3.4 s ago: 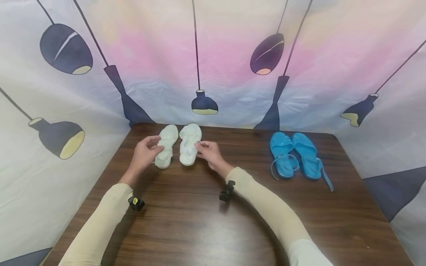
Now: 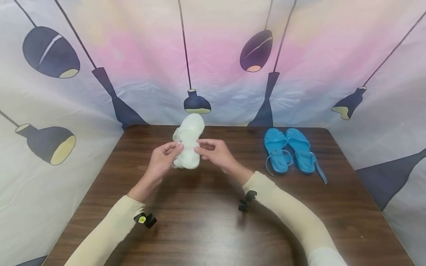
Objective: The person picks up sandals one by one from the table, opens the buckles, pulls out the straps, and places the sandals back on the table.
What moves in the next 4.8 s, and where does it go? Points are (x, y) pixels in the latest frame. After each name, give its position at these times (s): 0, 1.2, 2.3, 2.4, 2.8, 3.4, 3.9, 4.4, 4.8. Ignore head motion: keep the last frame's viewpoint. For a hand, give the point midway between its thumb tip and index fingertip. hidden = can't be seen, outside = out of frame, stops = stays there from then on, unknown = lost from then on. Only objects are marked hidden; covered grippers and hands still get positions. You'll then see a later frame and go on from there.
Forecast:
white sandal: (190, 141) (226, 166) (230, 174) stops
left hand: (176, 144) (215, 170) (218, 182) (217, 182) (213, 183) stops
right hand: (189, 146) (227, 173) (230, 179) (230, 178) (219, 175) (218, 182) stops

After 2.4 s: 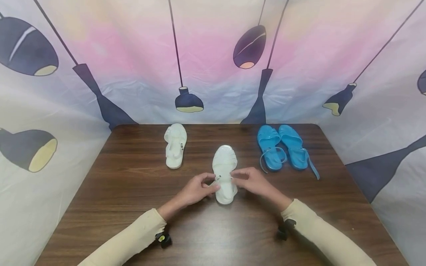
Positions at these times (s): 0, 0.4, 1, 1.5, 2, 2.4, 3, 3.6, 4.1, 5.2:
right hand: (225, 178) (213, 176) (213, 183) stops

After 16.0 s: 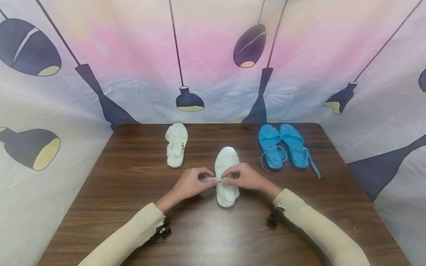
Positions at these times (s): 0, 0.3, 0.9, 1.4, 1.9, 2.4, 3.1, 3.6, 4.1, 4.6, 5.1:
left hand: (210, 179) (216, 181) stops
right hand: (217, 181) (218, 180) (220, 181) (224, 180) (224, 178) (218, 180) (219, 181) (222, 179) (230, 178) (223, 170) (218, 178)

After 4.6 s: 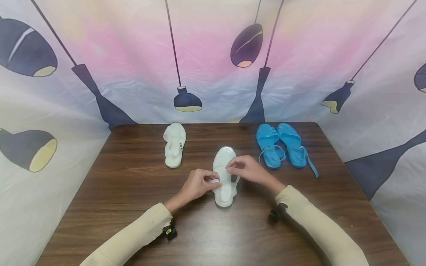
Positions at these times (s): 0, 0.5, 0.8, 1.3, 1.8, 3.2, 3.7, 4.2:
right hand: (221, 170) (216, 177) (217, 181) (218, 182) (220, 180) (226, 166) (218, 161) (230, 165)

